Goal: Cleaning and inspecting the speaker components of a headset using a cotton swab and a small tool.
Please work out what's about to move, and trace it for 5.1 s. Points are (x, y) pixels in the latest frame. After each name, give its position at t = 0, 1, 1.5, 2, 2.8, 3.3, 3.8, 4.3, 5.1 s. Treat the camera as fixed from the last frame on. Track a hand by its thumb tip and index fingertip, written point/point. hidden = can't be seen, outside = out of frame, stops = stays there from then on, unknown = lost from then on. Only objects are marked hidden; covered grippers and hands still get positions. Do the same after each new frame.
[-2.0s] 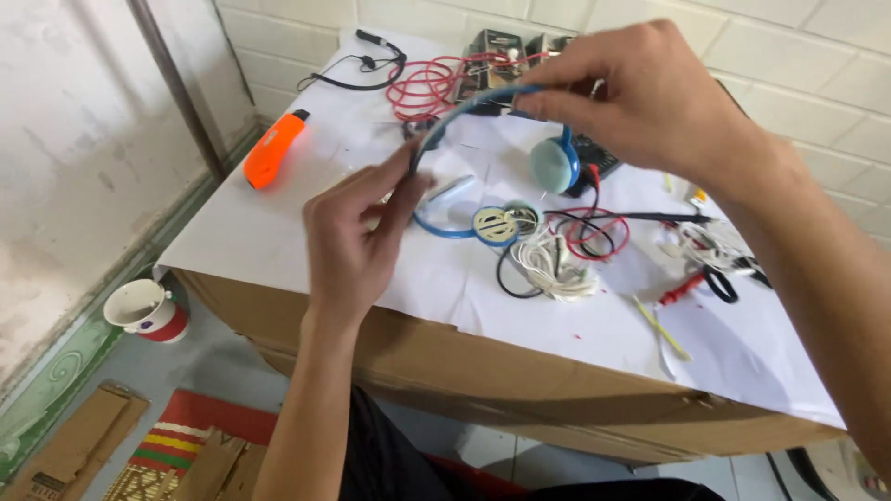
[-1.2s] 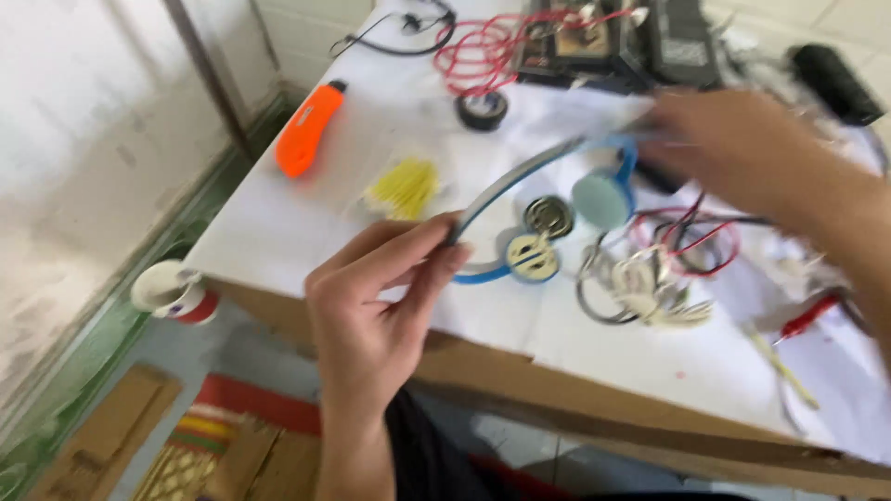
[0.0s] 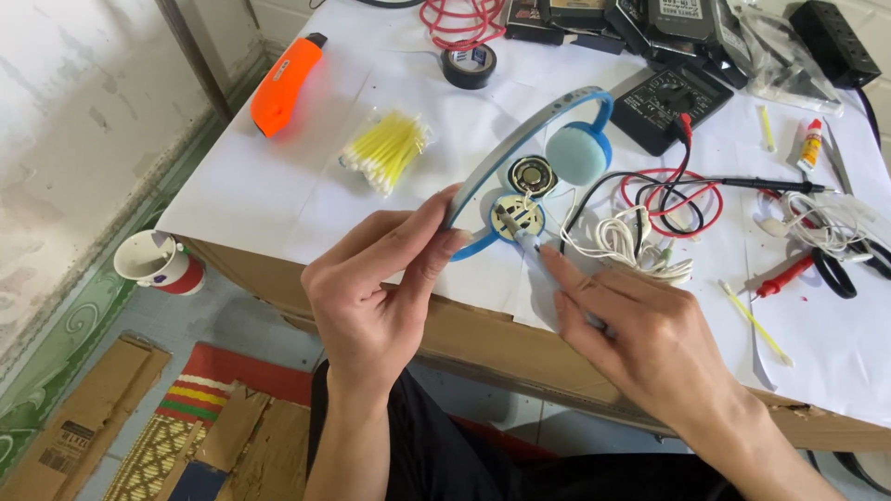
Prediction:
light blue pen-shaped tool: (550, 270) (552, 266) (556, 256) (547, 258) (542, 266) (570, 285) (599, 293) (620, 324) (563, 243)
small metal tool tip: (510, 223) (524, 213) (534, 210) (524, 211) (515, 231) (537, 247) (556, 245) (562, 264) (540, 214)
right hand: (564, 307)/(547, 254) (561, 299)/(556, 246) (569, 289)/(562, 235) (564, 292)/(557, 242) (566, 312)/(552, 261) (598, 324)/(579, 282) (639, 320)/(609, 290) (610, 350)/(609, 287) (586, 294)/(580, 232)

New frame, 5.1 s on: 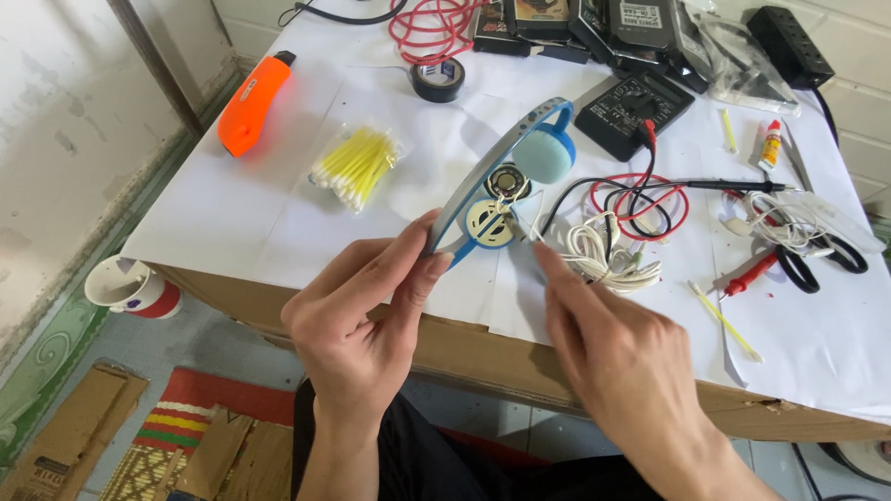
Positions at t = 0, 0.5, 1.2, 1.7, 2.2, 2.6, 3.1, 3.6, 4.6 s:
light blue pen-shaped tool: (536, 253) (491, 248) (531, 243) (507, 221) (546, 293) (563, 236) (553, 182) (535, 193) (570, 176)
small metal tool tip: (512, 225) (474, 229) (515, 216) (494, 205) (493, 207) (492, 208) (491, 209) (484, 215) (494, 215)
right hand: (560, 303)/(551, 243) (519, 295)/(503, 238) (562, 280)/(552, 234) (519, 273)/(515, 216) (542, 301)/(513, 256) (539, 236)/(533, 215) (535, 177)/(548, 173) (523, 192)/(530, 184) (559, 158)/(572, 156)

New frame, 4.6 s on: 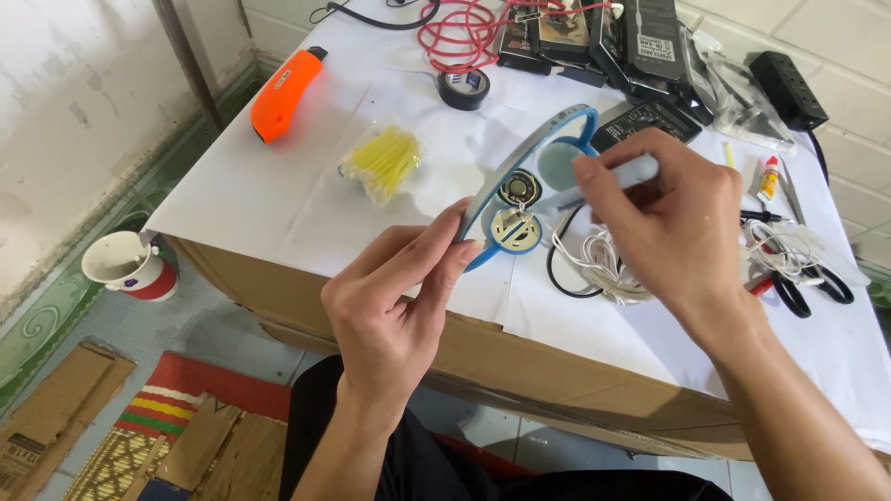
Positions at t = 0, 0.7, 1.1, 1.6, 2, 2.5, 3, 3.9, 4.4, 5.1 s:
blue headset: (526, 185) (522, 179) (547, 188) (519, 174) (530, 186) (543, 194) (550, 195) (527, 194) stops
light blue pen-shaped tool: (592, 188) (561, 214) (553, 216) (552, 220) (562, 208) (547, 221) (553, 217) (570, 230) (546, 243) (559, 233)
left hand: (477, 246)/(464, 207) (474, 250)/(466, 207) (526, 270)/(499, 210) (539, 255)/(499, 236) (526, 264)/(507, 227) (527, 264)/(497, 222) (531, 263)/(495, 218) (530, 263)/(505, 225) (519, 259)/(496, 231) (528, 263)/(494, 232)
right hand: (583, 170)/(594, 169) (538, 225)/(532, 187) (538, 237)/(532, 227) (530, 240)/(527, 225) (528, 231)/(525, 231) (529, 241)/(523, 217) (523, 238)/(517, 236) (546, 244)/(545, 230) (534, 253)/(529, 244) (544, 243)/(542, 233)

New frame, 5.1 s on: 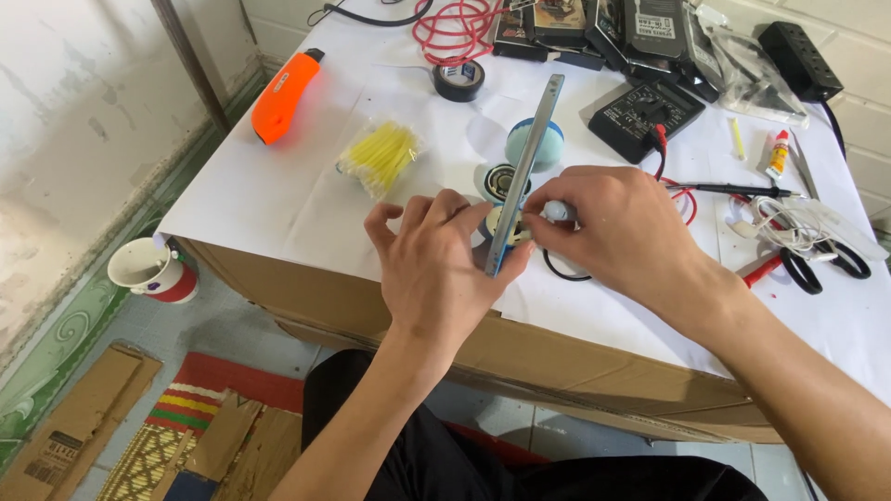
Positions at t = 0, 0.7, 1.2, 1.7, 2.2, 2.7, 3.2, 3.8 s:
blue headset: (519, 178) (531, 178) (512, 177) (445, 181) stops
light blue pen-shaped tool: (554, 213) (547, 215) (632, 183) (849, 379) (797, 493) outside outside outside
small metal tool tip: hidden hidden (561, 214) (730, 348) (693, 442) outside outside outside
left hand: (525, 245)/(490, 216) (523, 239)/(489, 219) (529, 242)/(481, 236) (520, 269)/(439, 211) outside/(682, 434) outside outside outside
right hand: (539, 224)/(537, 214) (533, 230)/(556, 234) (584, 203)/(592, 200) (784, 371)/(749, 343) (715, 474)/(722, 448) (793, 493)/(742, 427) outside outside

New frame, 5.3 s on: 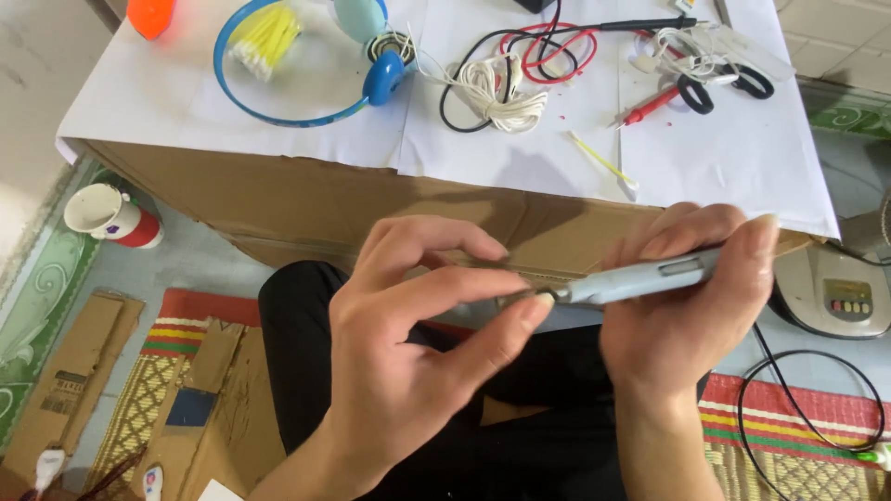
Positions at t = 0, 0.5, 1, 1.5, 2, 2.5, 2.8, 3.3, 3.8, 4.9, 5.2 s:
light blue pen-shaped tool: (643, 280) (767, 189) (683, 265) (564, 285) (558, 288) (570, 334) (562, 327) (539, 322) (527, 317) (553, 259) (578, 170)
small metal tool tip: (540, 296) (509, 265) (470, 231) (438, 225) (445, 228) (464, 261) (476, 261) (476, 280) (466, 266) (566, 206) (550, 121)
left hand: (541, 309)/(530, 291) (496, 279)/(516, 256) (463, 235)/(493, 224) (422, 227)/(452, 225) (434, 231)/(458, 227) (463, 285)/(496, 278) (469, 288)/(508, 261) (490, 320)/(490, 290) (502, 309)/(485, 273) (411, 256)/(522, 181) (344, 259)/(415, 220)
right hand: (774, 227)/(680, 261) outside/(800, 186) (742, 280)/(708, 262) (573, 276)/(576, 272) (561, 278)/(564, 270) (563, 369)/(584, 324) (552, 345)/(587, 320) (515, 331)/(557, 300) (507, 331)/(533, 290) (541, 297)/(565, 244) (582, 197)/(590, 156)

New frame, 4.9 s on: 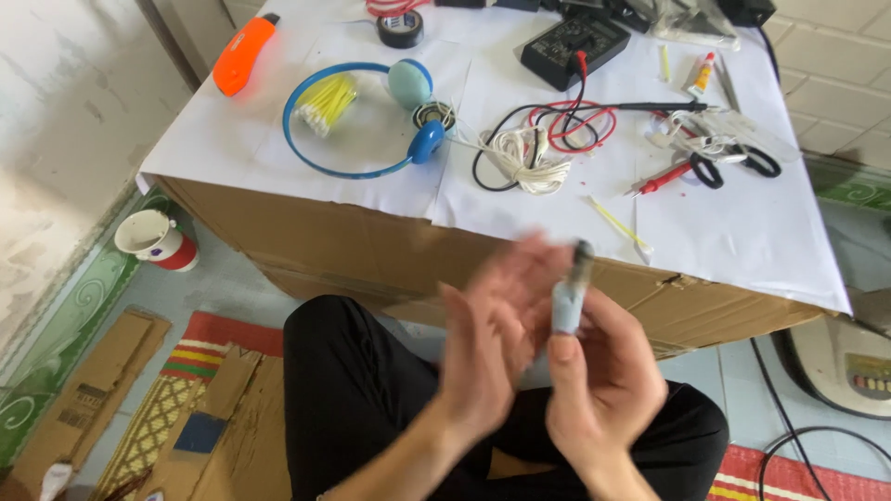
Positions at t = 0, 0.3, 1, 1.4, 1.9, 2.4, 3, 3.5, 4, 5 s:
blue headset: (366, 118) (366, 118) (359, 129) (357, 157) (351, 168) (337, 153) (365, 146) (414, 120) (416, 96) (405, 136)
light blue pen-shaped tool: (567, 306) (591, 228) (544, 250) (502, 279) (524, 258) (551, 296) (552, 225) (540, 142) (457, 119) (480, 206)
small metal tool tip: (579, 260) (567, 186) (519, 208) (469, 222) (489, 208) (504, 249) (571, 177) (541, 90) (432, 60) hidden
left hand: (443, 295)/(541, 236) (378, 294)/(442, 262) (405, 183)/(404, 166) (404, 233)/(413, 212) (388, 281)/(358, 256) (312, 208)/(322, 228) (315, 181)/(323, 186) (354, 89)/(356, 93) (427, 213)/(382, 151) (393, 184)/(350, 137)
right hand: (555, 340)/(578, 294) (594, 252)/(602, 217) (553, 285)/(555, 230) (495, 286)/(499, 251) (517, 271)/(522, 230) (548, 322)/(548, 278) (483, 250)/(529, 242) (471, 187)/(522, 177) (421, 139)/(460, 150) (474, 223)/(475, 182)

